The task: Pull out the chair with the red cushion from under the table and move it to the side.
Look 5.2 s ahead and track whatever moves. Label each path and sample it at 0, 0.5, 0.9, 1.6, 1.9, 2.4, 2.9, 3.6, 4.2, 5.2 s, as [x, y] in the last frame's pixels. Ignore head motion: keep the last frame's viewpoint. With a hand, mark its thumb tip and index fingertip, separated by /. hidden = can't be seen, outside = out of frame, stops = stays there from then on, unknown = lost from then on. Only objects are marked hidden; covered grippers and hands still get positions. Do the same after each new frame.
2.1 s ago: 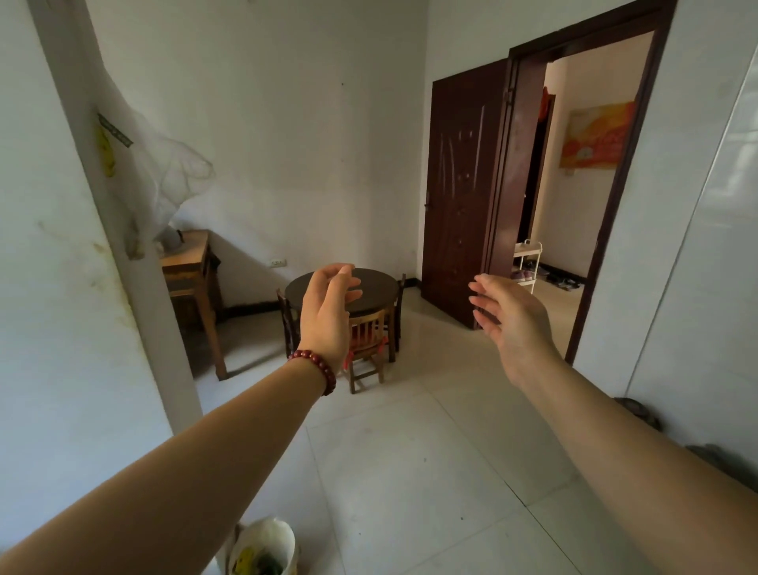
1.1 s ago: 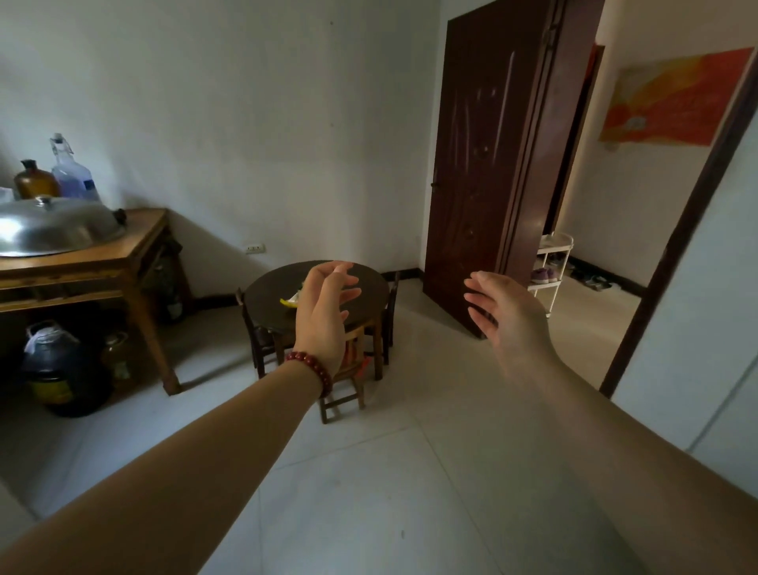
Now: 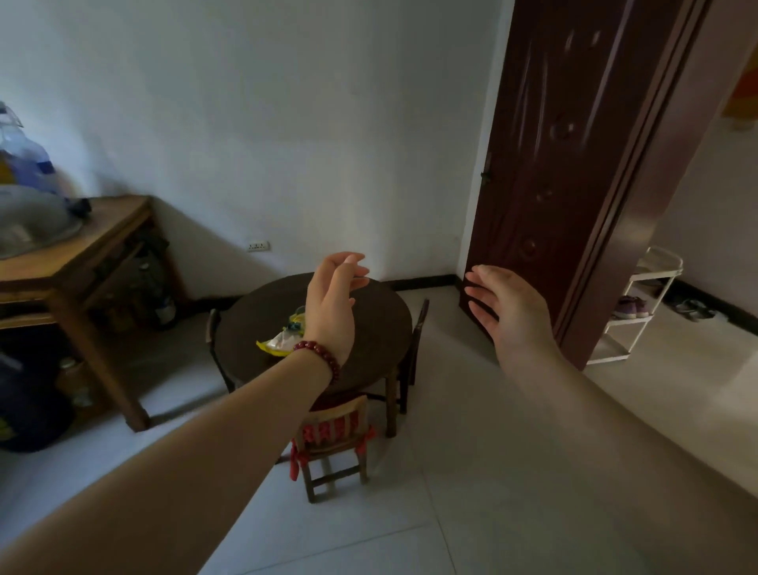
wooden chair with red cushion: [333, 436] [333, 436] [333, 436] [333, 436] [333, 436] [333, 436] [328, 435] [323, 444] [334, 436] [379, 480]
left hand: [353, 259]/[366, 258] [383, 224]/[392, 224] [346, 215]/[353, 214] [337, 227]/[342, 227] [344, 252]/[351, 249] [333, 308]/[335, 307] [329, 398]/[328, 384] [322, 424]/[322, 415] [333, 424]/[332, 414] [387, 498]/[385, 485]
right hand: [478, 268]/[472, 267] [461, 230]/[458, 230] [405, 221]/[402, 221] [378, 225]/[377, 225] [382, 239]/[380, 239] [361, 295]/[359, 296] [353, 378]/[348, 378] [345, 415]/[340, 409] [357, 414]/[347, 406] [417, 476]/[400, 468]

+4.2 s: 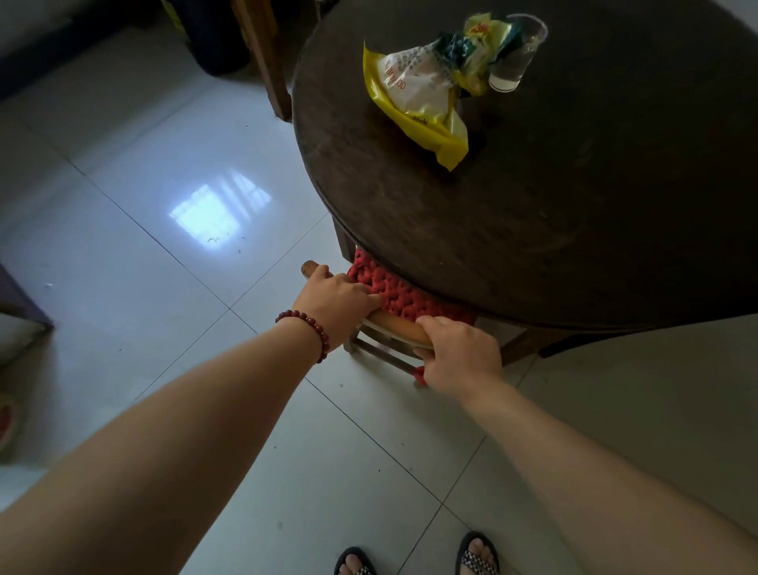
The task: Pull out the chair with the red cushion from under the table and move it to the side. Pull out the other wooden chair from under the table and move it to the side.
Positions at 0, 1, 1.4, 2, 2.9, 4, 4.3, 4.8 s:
wooden chair with red cushion: [394, 311] [366, 415] [333, 473] [306, 570] outside outside outside outside
left hand: [359, 317]/[376, 299] outside/[288, 552] outside outside outside outside unknown
right hand: [412, 345]/[412, 312] outside outside outside outside outside unknown

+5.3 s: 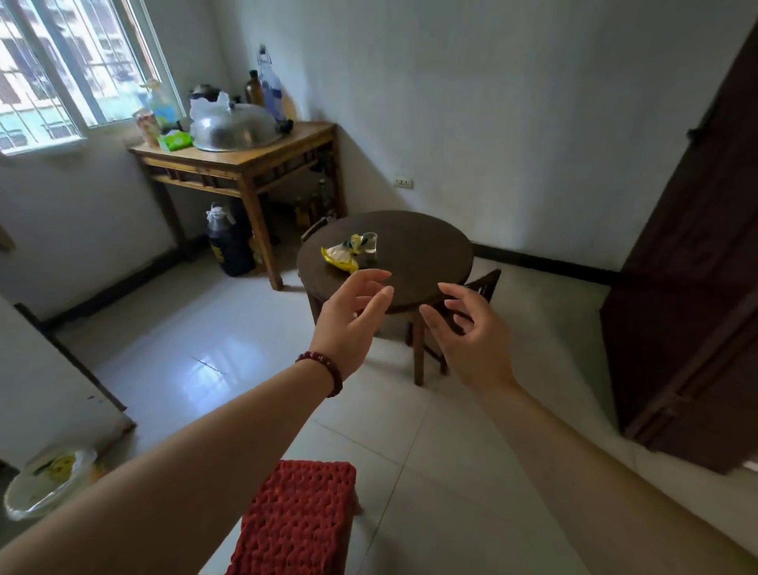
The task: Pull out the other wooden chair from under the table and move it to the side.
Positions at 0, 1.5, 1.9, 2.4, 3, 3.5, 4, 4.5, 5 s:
dark wooden chair with chipped seat: [474, 296] [474, 296] [474, 296] [474, 296] [474, 296] [466, 307] [466, 306] [477, 300] [499, 309]
left hand: [389, 287]/[392, 276] [514, 146]/[514, 144] [522, 151]/[519, 150] [508, 186]/[503, 186] [481, 278]/[472, 263] [475, 292]/[468, 282] [470, 293]/[469, 289] [489, 295]/[488, 290] [515, 312]/[512, 306]
right hand: [424, 306]/[437, 283] [536, 150]/[539, 143] [537, 151]/[535, 147] [518, 183]/[513, 182] [492, 261]/[482, 254] [485, 285]/[473, 276] [482, 286]/[475, 284] [504, 289]/[496, 287] [530, 305]/[524, 303]

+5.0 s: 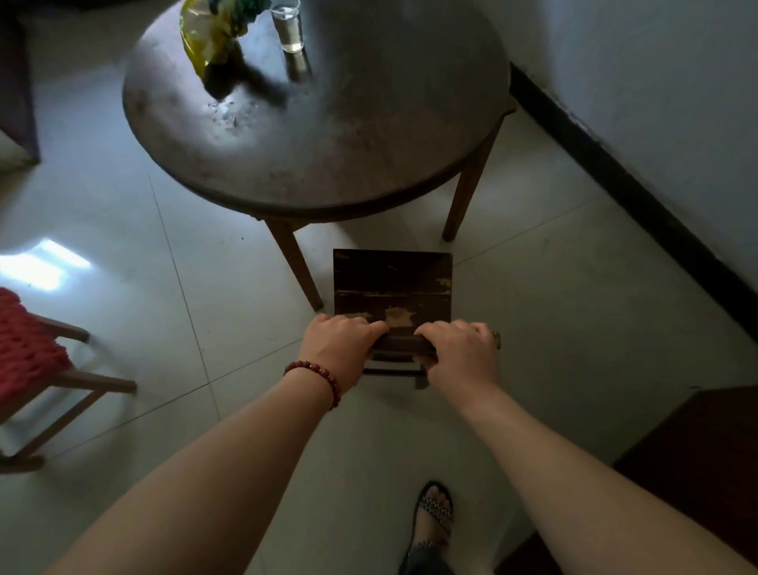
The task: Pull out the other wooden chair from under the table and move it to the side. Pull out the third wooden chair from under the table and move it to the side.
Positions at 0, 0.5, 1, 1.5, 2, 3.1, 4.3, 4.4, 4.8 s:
dark wooden chair with chipped seat: [394, 306] [381, 379] [399, 397] [399, 397] [398, 400] [416, 367] [416, 367] [416, 367] hidden
left hand: [375, 344]/[388, 327] [351, 474]/[369, 450] [382, 514]/[397, 489] [378, 525]/[396, 502] [400, 564]/[402, 485] unknown
right hand: [423, 352]/[414, 340] [406, 488]/[393, 466] [433, 528]/[424, 504] [437, 536]/[423, 514] [418, 553]/[419, 496] unknown

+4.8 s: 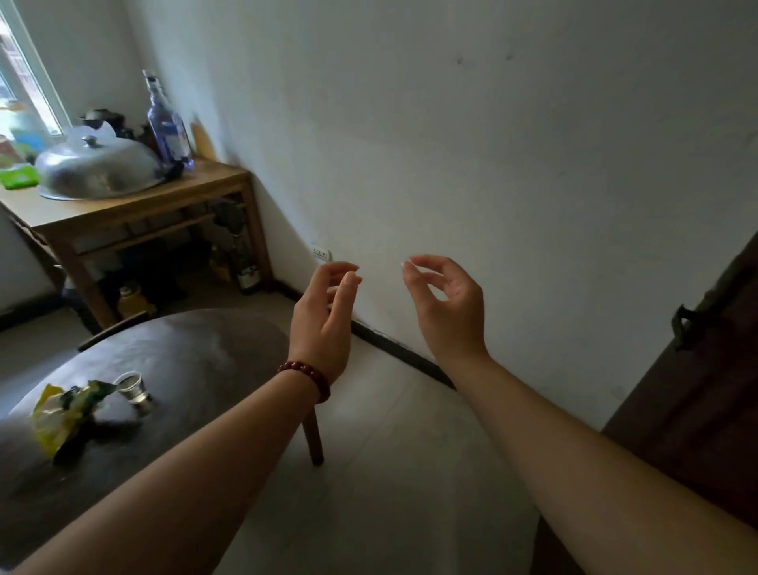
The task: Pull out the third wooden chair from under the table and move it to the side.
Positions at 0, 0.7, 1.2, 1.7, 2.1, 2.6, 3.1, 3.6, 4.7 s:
left hand: [351, 273]/[361, 267] [313, 161]/[322, 165] [296, 135]/[300, 140] [263, 119]/[263, 125] [212, 111]/[213, 116] [154, 108]/[150, 116] [101, 110]/[93, 117] [26, 115]/[17, 124] outside
right hand: [409, 261]/[409, 258] [377, 158]/[375, 156] [340, 133]/[337, 133] [301, 119]/[297, 119] [245, 110]/[242, 109] [181, 108]/[176, 108] [121, 108]/[117, 107] [47, 114]/[41, 114] outside

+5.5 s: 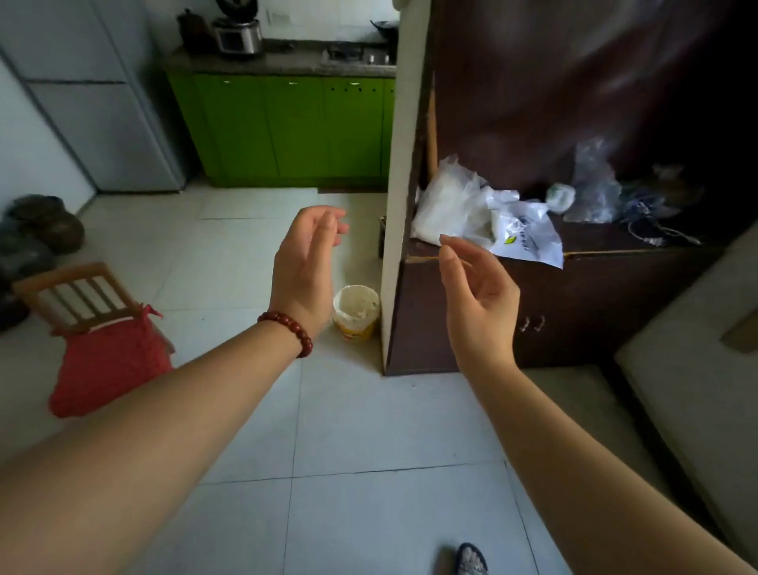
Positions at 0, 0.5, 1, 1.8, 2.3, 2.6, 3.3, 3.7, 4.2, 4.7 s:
left hand: [326, 212]/[346, 214] [317, 199]/[319, 197] [226, 365]/[226, 351] outside unknown
right hand: [444, 249]/[439, 241] [383, 205]/[380, 201] [301, 305]/[291, 300] outside outside outside outside outside outside outside

